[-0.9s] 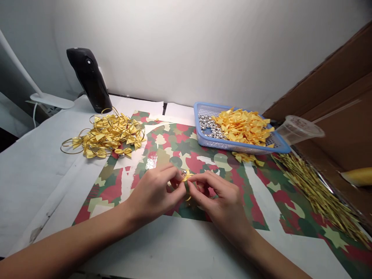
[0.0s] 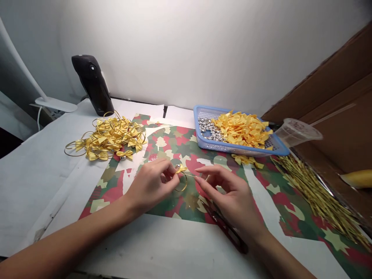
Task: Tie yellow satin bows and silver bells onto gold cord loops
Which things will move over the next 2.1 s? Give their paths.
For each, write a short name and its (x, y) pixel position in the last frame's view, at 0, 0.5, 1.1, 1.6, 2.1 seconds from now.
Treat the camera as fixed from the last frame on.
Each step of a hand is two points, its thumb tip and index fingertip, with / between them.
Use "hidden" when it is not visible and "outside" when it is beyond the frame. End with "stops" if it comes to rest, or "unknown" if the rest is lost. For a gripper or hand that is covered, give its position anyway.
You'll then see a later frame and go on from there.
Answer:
yellow bow with silver bell on gold cord loop: (181, 171) (187, 177) (190, 180) (185, 182) (190, 189)
dark red thread snips: (224, 226) (222, 221) (222, 227) (217, 213) (215, 223)
left hand: (175, 174)/(171, 181) (175, 179)/(175, 186) (179, 181)/(180, 187) (175, 184)/(176, 189) (182, 190)/(180, 197)
right hand: (198, 177)/(195, 173) (221, 226)/(223, 225) (227, 222)/(216, 218) (219, 217)/(208, 199) (219, 223)/(212, 212)

